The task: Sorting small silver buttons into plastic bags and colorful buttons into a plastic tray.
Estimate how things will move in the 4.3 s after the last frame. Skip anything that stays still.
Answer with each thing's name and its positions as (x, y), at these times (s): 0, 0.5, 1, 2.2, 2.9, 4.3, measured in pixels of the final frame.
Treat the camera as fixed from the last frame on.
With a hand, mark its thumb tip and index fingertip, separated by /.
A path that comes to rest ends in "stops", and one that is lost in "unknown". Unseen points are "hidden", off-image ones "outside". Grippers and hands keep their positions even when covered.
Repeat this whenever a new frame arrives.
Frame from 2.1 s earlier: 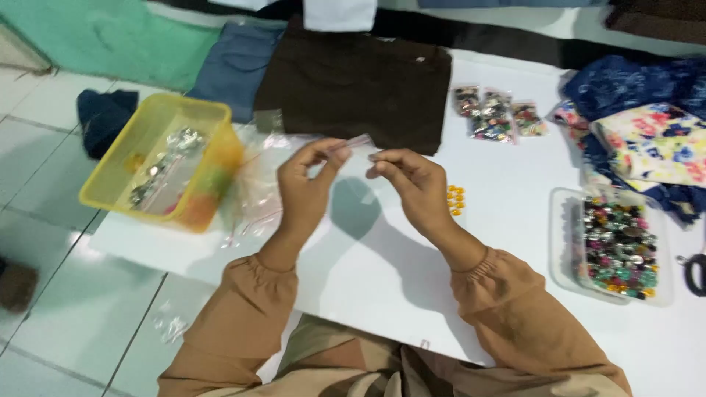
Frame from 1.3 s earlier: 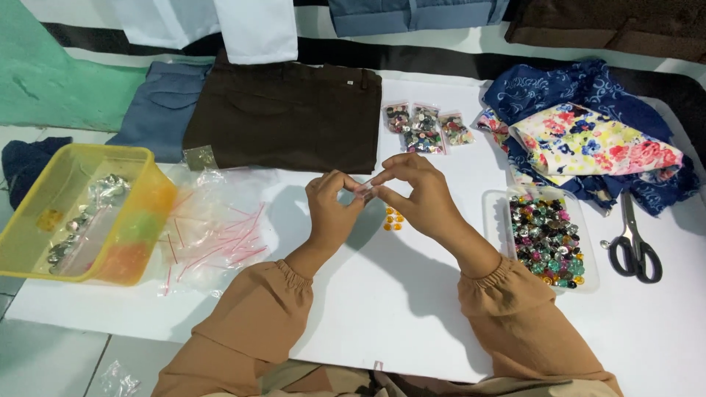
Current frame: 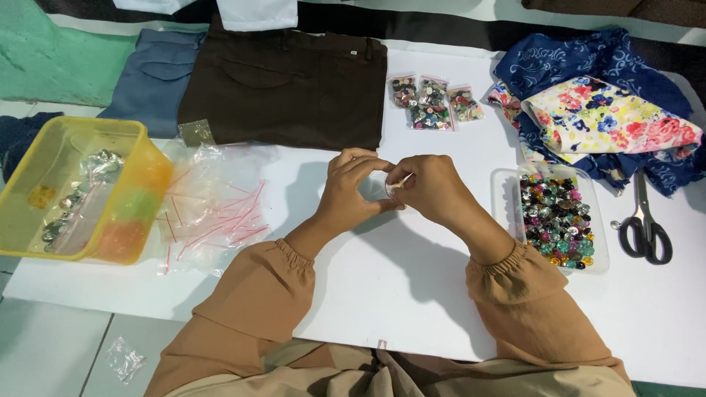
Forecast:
small clear zip bag: (394, 189) (374, 176) (375, 174) (370, 172) stops
pair of orange buttons: (400, 183) (400, 183) (401, 184) (398, 160) hidden hidden
left hand: (401, 204)/(393, 172) (391, 188)/(379, 158) (394, 187)/(379, 157) (391, 186)/(377, 156) (385, 189)/(373, 160) (394, 187)/(377, 155)
right hand: (398, 193)/(395, 184) (411, 168)/(408, 161) (409, 182)/(402, 174) (399, 163)/(396, 152) (409, 188)/(403, 184) (396, 168)/(387, 150)

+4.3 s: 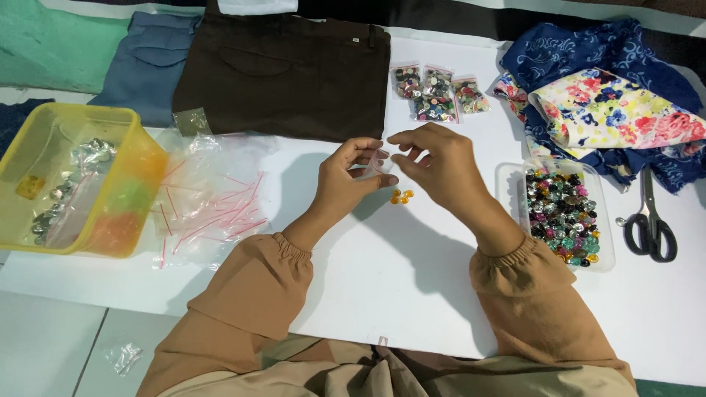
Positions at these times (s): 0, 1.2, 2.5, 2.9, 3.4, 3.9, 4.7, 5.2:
small clear zip bag: (373, 167) (369, 161) (371, 159) (369, 156) (387, 165) (383, 186) (400, 168) (352, 195)
pair of orange buttons: (399, 201) (399, 201) (399, 201) (393, 189) (401, 145) hidden hidden hidden
left hand: (398, 180)/(381, 146) (391, 171)/(372, 142) (391, 170)/(372, 142) (389, 165)/(373, 137) (398, 174)/(398, 149) (390, 159)/(405, 160) (393, 178)/(393, 166) (359, 174)/(356, 171)
right hand: (401, 160)/(392, 140) (408, 199)/(402, 194) (404, 199)/(399, 182) (392, 197)/(387, 188) (397, 152)/(398, 137) (398, 168)/(389, 148) (412, 148)/(415, 115) (361, 180)/(359, 170)

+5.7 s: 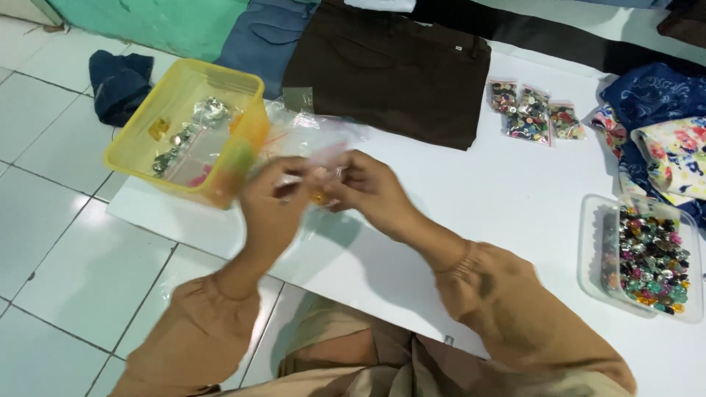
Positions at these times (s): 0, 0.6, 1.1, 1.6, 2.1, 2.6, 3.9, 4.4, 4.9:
small clear zip bag: (327, 178) (214, 111) hidden hidden hidden hidden hidden hidden hidden
left hand: (318, 170)/(311, 164) (179, 85)/(164, 81) (198, 120)/(216, 109) (247, 93)/(264, 76) (543, 215)/(564, 206) (627, 272)/(624, 277) (619, 274)/(615, 267) (625, 273)/(618, 271) (561, 215)/(565, 211)
right hand: (323, 186)/(323, 169) (229, 91)/(212, 91) (222, 111)/(237, 130) (318, 138)/(313, 130) (571, 212)/(573, 199) (691, 291)/(684, 266) (652, 282)/(655, 268) (662, 275)/(667, 262) (593, 286)/(595, 297)

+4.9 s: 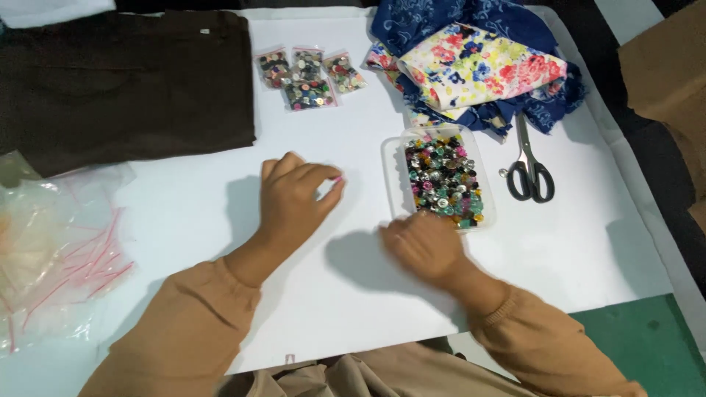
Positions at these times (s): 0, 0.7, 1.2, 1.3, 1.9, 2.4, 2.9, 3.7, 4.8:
pink button: (339, 179) (278, 190) stops
pink button: hidden hidden hidden hidden hidden hidden (387, 200) (267, 201) (275, 196)
left hand: (339, 182)/(337, 177) (269, 193)/(278, 180) (397, 201)/(405, 187) (408, 191)/(416, 176) (426, 214)/(417, 211) (423, 207)/(416, 207) (391, 202)/(386, 199) (262, 209)/(269, 192) (393, 202)/(401, 186)
right hand: (391, 238)/(402, 245) (297, 207)/(292, 191) (432, 188)/(426, 174) (429, 193)/(424, 181) (432, 193)/(426, 182) (435, 187)/(430, 178) (430, 179)/(425, 173) (291, 209)/(284, 193) (440, 190)/(432, 173)

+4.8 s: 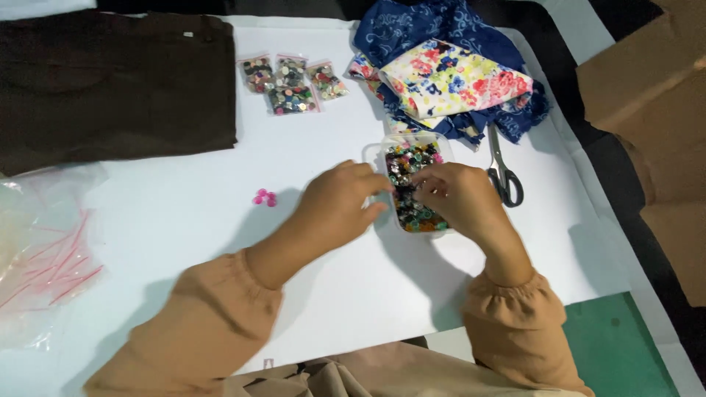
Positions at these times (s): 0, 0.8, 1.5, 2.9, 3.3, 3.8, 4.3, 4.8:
pink button: hidden hidden hidden (412, 194) (275, 201) (256, 210) stops
pink button: hidden hidden hidden (428, 195) (317, 210) (275, 209) stops
left hand: (377, 207)/(385, 191) (413, 210)/(415, 212) (420, 213)/(423, 209) (413, 205)/(417, 195) (281, 211)/(276, 192) (253, 220)/(252, 208) (323, 205)/(332, 196) (395, 162)/(399, 163)
right hand: (421, 196)/(413, 180) (449, 212)/(445, 204) (447, 213)/(447, 202) (433, 203)/(433, 190) (314, 215)/(311, 207) (279, 217)/(272, 206) (376, 169)/(371, 163) (449, 178)/(437, 167)

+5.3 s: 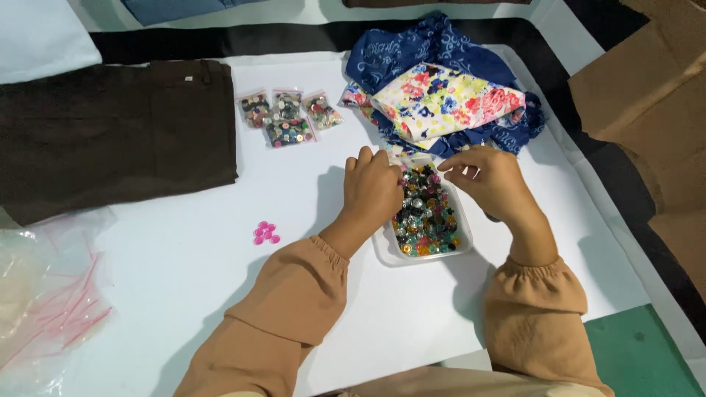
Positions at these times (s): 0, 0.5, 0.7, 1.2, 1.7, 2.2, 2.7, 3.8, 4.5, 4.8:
small clear zip bag: hidden hidden hidden hidden hidden hidden hidden hidden outside (21, 335)
pink button: hidden (438, 178) (437, 179) (422, 170) (362, 208) (289, 254) (263, 256) stops
left hand: (395, 185)/(395, 182) (395, 182)/(396, 183) (396, 182)/(397, 182) (398, 182)/(398, 181) (385, 185)/(387, 184) (250, 254)/(253, 250) (247, 261)/(245, 256) outside outside (20, 322)/(8, 310)
right hand: (449, 177)/(441, 167) (442, 182)/(438, 174) (442, 184)/(438, 176) (432, 175)/(424, 165) (411, 169)/(411, 164) (293, 254)/(285, 252) (269, 256)/(263, 248) (16, 321)/(3, 316) (15, 320)/(7, 316) (61, 318)/(61, 312)

